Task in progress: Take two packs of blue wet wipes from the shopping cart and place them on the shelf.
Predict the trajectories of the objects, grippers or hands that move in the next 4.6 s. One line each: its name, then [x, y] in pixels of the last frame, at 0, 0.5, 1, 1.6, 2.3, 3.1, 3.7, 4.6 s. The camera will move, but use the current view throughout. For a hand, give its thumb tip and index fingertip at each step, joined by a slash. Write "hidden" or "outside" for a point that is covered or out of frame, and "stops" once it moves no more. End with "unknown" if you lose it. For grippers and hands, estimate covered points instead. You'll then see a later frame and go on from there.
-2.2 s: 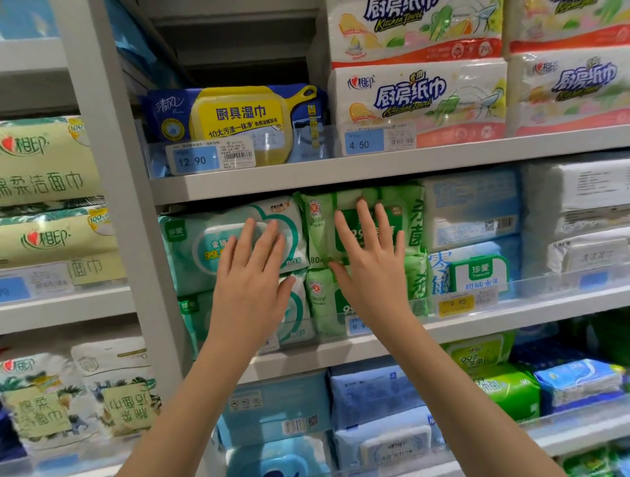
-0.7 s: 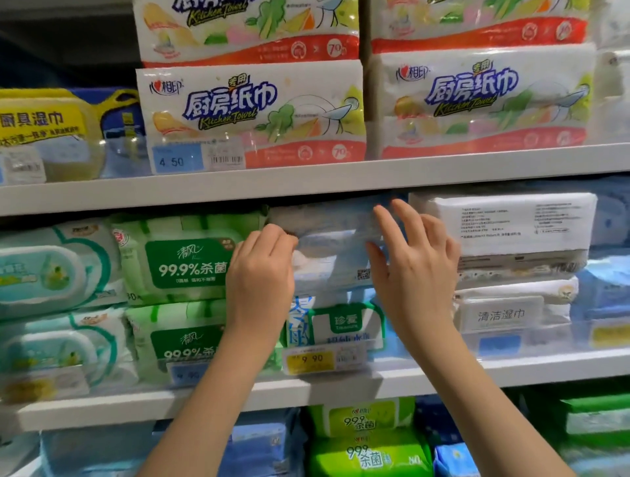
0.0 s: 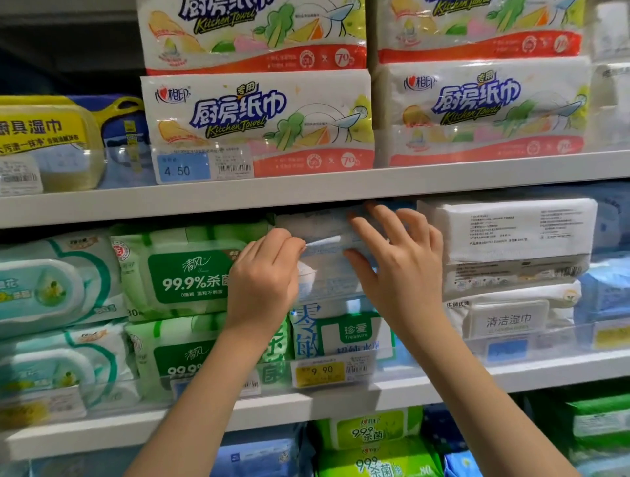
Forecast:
blue and white wipes pack with green lid: [335, 254] [344, 251] [356, 247] [368, 282] [364, 290] [348, 253] stops
left hand: [284, 252]/[292, 246] [287, 242]/[278, 223] [300, 255]/[275, 217] [318, 280]/[305, 266] [335, 330]/[301, 301] [309, 287]/[280, 253] [309, 285]/[280, 230] [306, 294]/[291, 247]
right hand: [354, 243]/[359, 221] [369, 235]/[364, 245] [374, 260]/[435, 220] [420, 268]/[423, 260] [407, 313]/[421, 287] [385, 288]/[412, 260] [380, 287]/[414, 249] [387, 289]/[399, 247]

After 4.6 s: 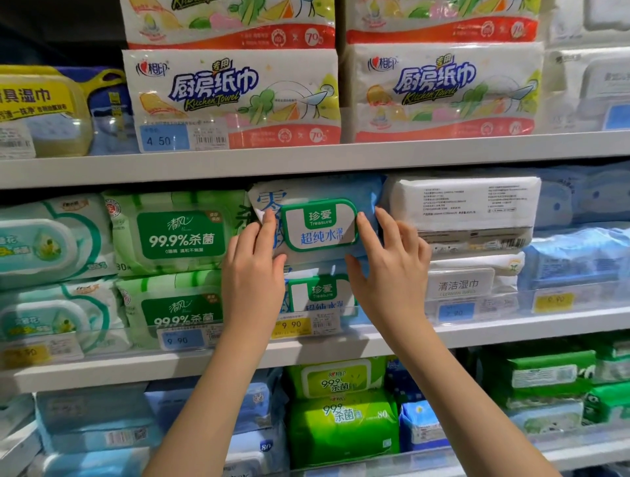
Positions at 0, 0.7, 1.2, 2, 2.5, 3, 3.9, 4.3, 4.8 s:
blue and white wipes pack with green lid: [317, 218] [312, 219] [294, 224] stops
white cleaning wipes pack: [465, 212] [465, 212] [465, 212] [472, 206] [489, 208] [515, 218] [507, 227] [519, 226] [481, 211]
left hand: [280, 259]/[266, 215] [283, 255]/[266, 223] [393, 248]/[379, 221] [429, 206]/[409, 193] [435, 202]/[423, 211] [450, 215]/[407, 191] [450, 247]/[420, 228] [464, 231]/[452, 235] [438, 242]/[407, 225]
right hand: [352, 256]/[364, 219] [362, 263]/[366, 231] [454, 250]/[459, 218] [529, 174]/[526, 210] [559, 172]/[527, 205] [567, 231]/[573, 208] [575, 204]/[556, 226] [570, 234]/[562, 240] [527, 231]/[526, 213]

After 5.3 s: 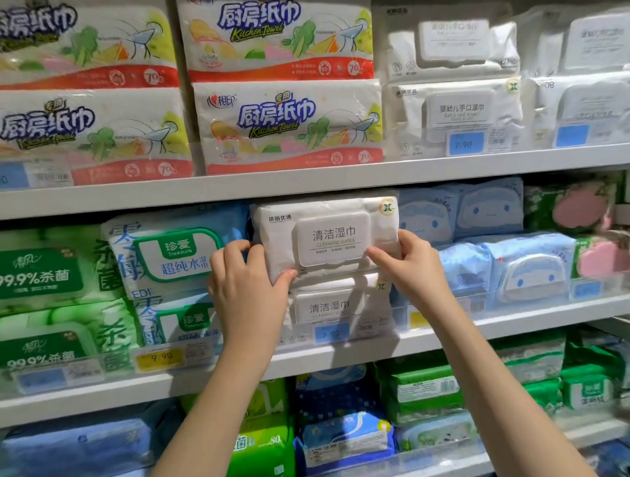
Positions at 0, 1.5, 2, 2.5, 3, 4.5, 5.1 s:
light blue cartoon wipes pack: [461, 273] [461, 273] [461, 273] [482, 247] [497, 250] [565, 213] [558, 218]
left hand: [289, 271]/[260, 256] [297, 277]/[280, 241] [397, 290]/[395, 271] [406, 284]/[398, 277] [408, 275]/[400, 271] [427, 280]/[406, 269] [409, 284]/[397, 272]
right hand: [370, 248]/[378, 252] [369, 261]/[387, 231] [448, 273]/[448, 250] [466, 268]/[466, 251] [470, 259]/[472, 257] [478, 242]/[478, 232] [466, 238]/[477, 207]

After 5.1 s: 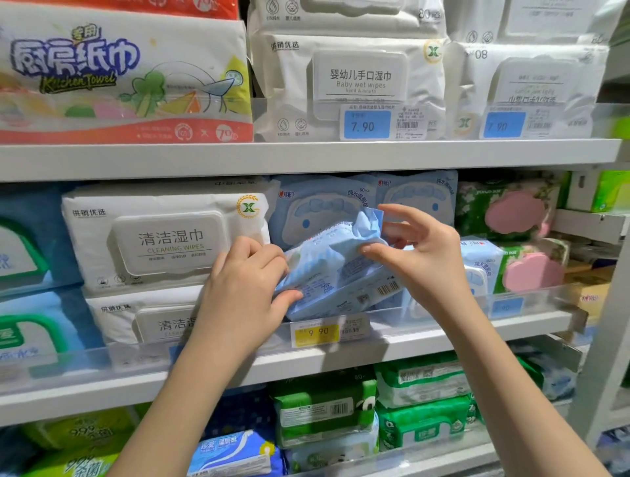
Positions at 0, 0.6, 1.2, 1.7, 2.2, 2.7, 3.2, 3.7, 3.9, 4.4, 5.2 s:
light blue cartoon wipes pack: [337, 270] [338, 272] [339, 274] [404, 238] [399, 271] [382, 278] [393, 302] [362, 250] [352, 250] [339, 279] [335, 287]
left hand: [297, 296]/[279, 282] [298, 297]/[280, 280] [301, 293]/[283, 278] [308, 270]/[298, 233] [339, 258]/[329, 258] [332, 265]/[326, 268] [342, 291]/[318, 280] [317, 277]/[290, 249] [304, 285]/[293, 266] [313, 308]/[280, 256] [313, 309]/[282, 265]
right hand: [363, 245]/[375, 208] [348, 271]/[361, 222] [345, 276]/[346, 214] [411, 251]/[420, 154] [405, 276]/[417, 216] [399, 299]/[422, 227] [449, 258]/[431, 245] [400, 253]/[407, 212] [383, 265]/[397, 219] [362, 300]/[393, 222] [363, 291]/[368, 241]

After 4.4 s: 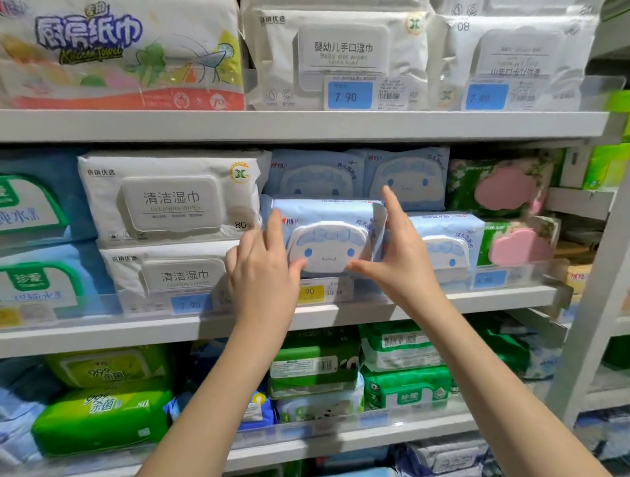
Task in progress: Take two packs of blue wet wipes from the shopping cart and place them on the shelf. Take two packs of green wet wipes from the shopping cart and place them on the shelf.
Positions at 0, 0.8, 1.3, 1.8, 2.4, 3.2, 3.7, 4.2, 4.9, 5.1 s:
light blue cartoon wipes pack: [323, 241] [321, 251] [329, 256] [328, 257] [323, 256] stops
left hand: [301, 270]/[270, 220] [301, 271]/[272, 229] [308, 271]/[286, 241] [306, 276]/[287, 241] [297, 289]/[285, 241] [264, 380]/[263, 358] [266, 348]/[267, 369] [272, 349]/[272, 362] [273, 401]/[269, 384] [268, 393]/[263, 377]
right hand: [346, 264]/[378, 192] [348, 256]/[355, 210] [347, 252]/[355, 224] [350, 254]/[354, 230] [345, 281]/[357, 236] [349, 376]/[365, 355] [345, 341]/[354, 345] [350, 347]/[361, 345] [351, 376]/[358, 368] [345, 383]/[357, 381]

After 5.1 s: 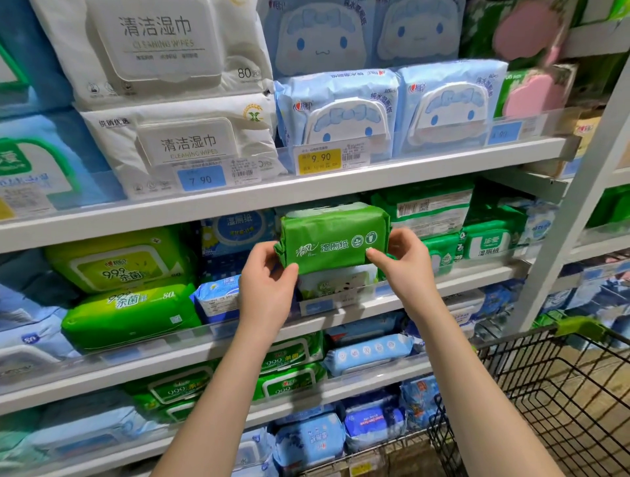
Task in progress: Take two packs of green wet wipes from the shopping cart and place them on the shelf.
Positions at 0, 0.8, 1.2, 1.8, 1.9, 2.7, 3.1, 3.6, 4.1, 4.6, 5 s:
green panda wipes pack: [333, 237] [318, 255] [322, 238] [329, 238] stops
dark green wipes pack with white label: [425, 207] [425, 207] [425, 207] [425, 207] [425, 207] [425, 207] [430, 208] [430, 208] [448, 209] [450, 225] [452, 224]
left hand: [294, 265]/[289, 248] [288, 233]/[283, 253] [295, 245]/[281, 228] [310, 260]/[292, 250] [311, 259]/[293, 250] [312, 246]/[291, 226] [404, 224]/[392, 206] [414, 214]/[400, 214] [421, 213]/[408, 213] [420, 217]/[407, 230] [421, 240]/[413, 240]
right hand: [366, 249]/[378, 245] [349, 227]/[357, 245] [362, 243]/[361, 234] [357, 249]/[362, 227] [355, 249]/[362, 230] [390, 239]/[393, 225] [456, 197]/[476, 187] [458, 197]/[470, 194] [485, 196]/[479, 206] [477, 203]/[491, 210] [483, 215]/[483, 233]

